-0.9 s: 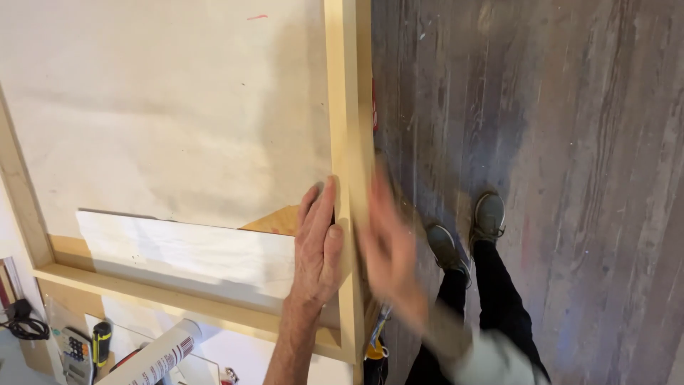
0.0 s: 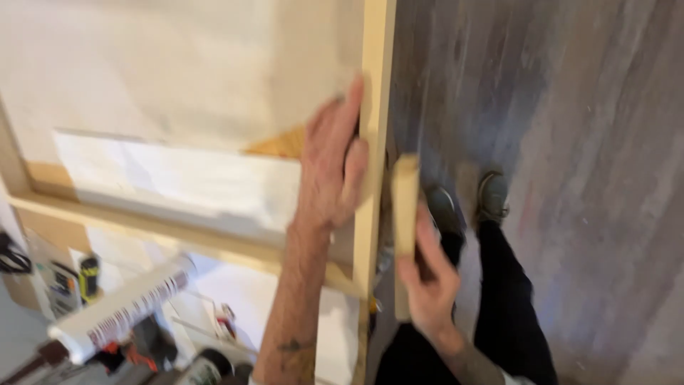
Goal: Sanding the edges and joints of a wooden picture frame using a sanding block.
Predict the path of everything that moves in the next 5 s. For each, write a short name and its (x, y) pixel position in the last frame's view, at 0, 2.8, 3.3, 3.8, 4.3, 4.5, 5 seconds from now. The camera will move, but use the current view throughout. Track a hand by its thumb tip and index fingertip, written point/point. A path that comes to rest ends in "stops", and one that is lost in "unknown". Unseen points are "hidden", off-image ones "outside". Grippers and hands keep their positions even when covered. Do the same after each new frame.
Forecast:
wooden sanding block: (405, 235) (406, 275) (417, 198) (410, 223) (403, 291) (416, 173) (420, 161)
left hand: (359, 134)/(355, 77) (395, 130)/(396, 128) (391, 129)/(395, 123) unknown
right hand: (399, 250)/(416, 208) (401, 282)/(419, 247) (412, 229)/(429, 198) (409, 245)/(424, 218) (402, 290)/(413, 265) (411, 201)/(429, 171) (413, 195)/(431, 165)

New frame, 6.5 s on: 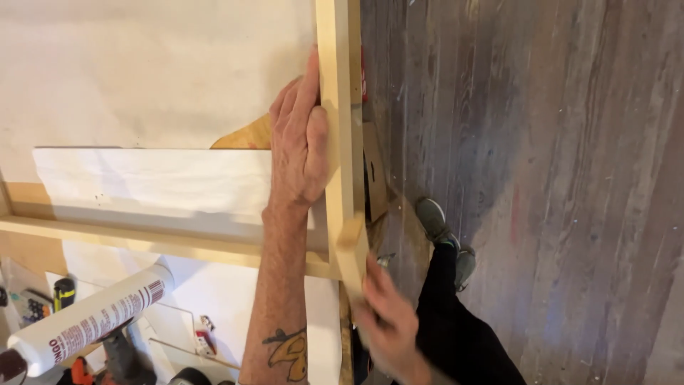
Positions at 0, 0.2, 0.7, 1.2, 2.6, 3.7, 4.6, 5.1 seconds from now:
wooden sanding block: (356, 287) (353, 115) (345, 129) (345, 179) (352, 73) (350, 215) (345, 146) (348, 192)
left hand: (314, 109)/(313, 55) (316, 110)/(313, 58) (312, 102)/(310, 48) (312, 94)/(310, 41) (319, 73)/(312, 28) (313, 71)/(307, 31) (313, 81)/(310, 38) (316, 82)/(312, 42)
right hand: (357, 270)/(356, 238) (354, 141)/(362, 104) (354, 184)/(358, 148) (352, 195)/(355, 158) (354, 111)/(360, 61) (352, 206)/(355, 162) (352, 150)/(358, 100) (355, 193)/(359, 149)

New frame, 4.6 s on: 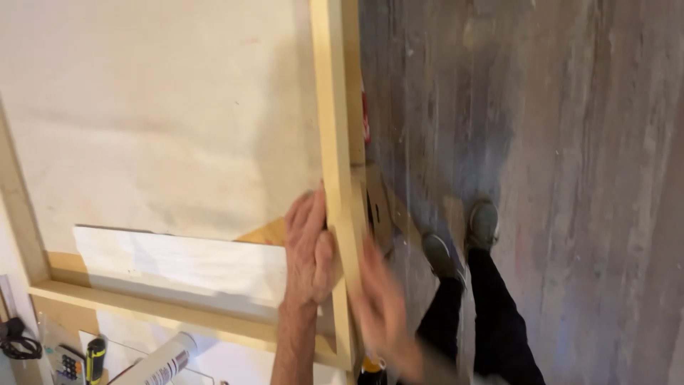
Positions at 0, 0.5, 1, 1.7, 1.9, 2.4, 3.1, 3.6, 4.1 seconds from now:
wooden sanding block: (352, 262) (356, 290) (358, 305) (347, 193) (351, 144) (350, 150) (359, 316) (360, 281) (359, 281)
right hand: (357, 264)/(362, 224) (362, 289)/(365, 253) (364, 305)/(365, 274) (358, 227)/(361, 194) (356, 179)/(365, 139) (356, 182)/(363, 145) (362, 303)/(363, 271) (356, 273)/(366, 230) (357, 270)/(366, 226)

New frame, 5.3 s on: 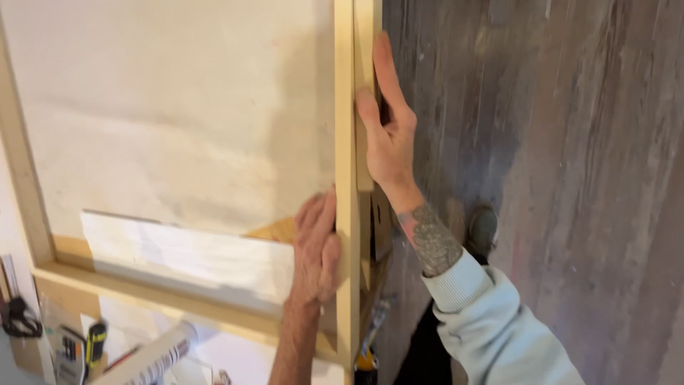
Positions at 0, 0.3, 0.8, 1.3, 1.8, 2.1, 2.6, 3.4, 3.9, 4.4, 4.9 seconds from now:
wooden sanding block: (366, 86) (358, 274) (358, 282) (356, 276) (359, 314) (354, 181) (349, 165) (356, 228) (355, 230) (359, 218) (361, 233)
right hand: (358, 118)/(373, 74) (356, 262)/(366, 223) (359, 278)/(364, 244) (357, 278)/(362, 248) (364, 301)/(366, 276) (360, 208)/(363, 175) (358, 196)/(364, 159) (362, 245)/(363, 213) (360, 242)/(361, 210) (361, 236)/(368, 197) (361, 243)/(370, 205)

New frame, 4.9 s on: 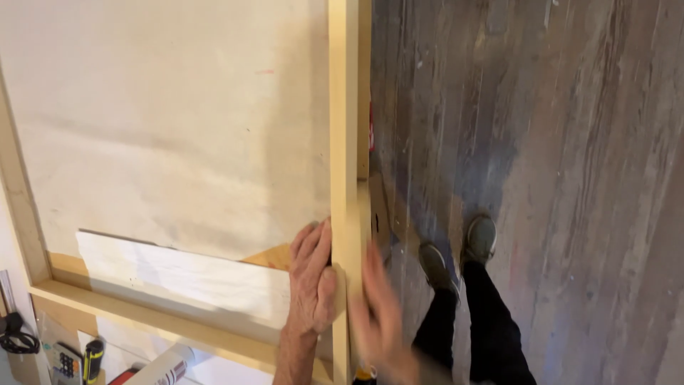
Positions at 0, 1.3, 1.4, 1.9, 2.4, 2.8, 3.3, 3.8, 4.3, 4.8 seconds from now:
wooden sanding block: (358, 267) (354, 93) (354, 230) (356, 186) (349, 127) (458, 337) (535, 361) (568, 379) (503, 358) (376, 358)
left hand: (329, 271)/(329, 224) (329, 276)/(328, 228) (329, 275)/(329, 227) (329, 277)/(328, 228) (330, 276)/(328, 229) (332, 232)/(335, 186) (340, 289)/(365, 234) (357, 324)/(382, 260) (386, 360)/(382, 352) (348, 322)/(342, 288)
right hand: (358, 278)/(367, 239) (356, 116)/(369, 73) (356, 231)/(364, 189) (359, 198)/(364, 159) (358, 155)/(366, 121) (451, 370)/(459, 337) (534, 373)/(552, 339) outside/(587, 352) (503, 369)/(523, 328) (376, 369)/(383, 341)

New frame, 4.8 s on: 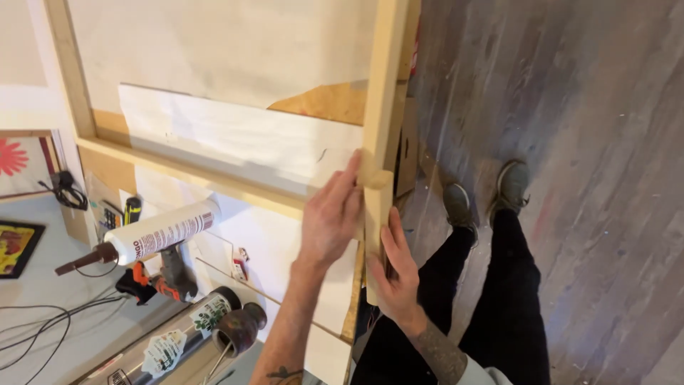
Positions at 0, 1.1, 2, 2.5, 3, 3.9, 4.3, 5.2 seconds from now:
wooden sanding block: (376, 237) (379, 140) (388, 134) (384, 119) (435, 64) (470, 307) (535, 356) outside
left hand: (353, 191)/(352, 154) (345, 192)/(345, 161) (352, 194)/(351, 162) (349, 189)/(348, 158) (352, 195)/(350, 159) (382, 187)/(366, 117) (379, 243)/(367, 172) (378, 141)/(403, 74)
right hand: (375, 250)/(386, 220) (378, 167)/(386, 135) (381, 161)/(394, 127) (383, 137)/(399, 97) (449, 37)/(461, 15) (481, 299)/(490, 269) (551, 358)/(563, 326) outside

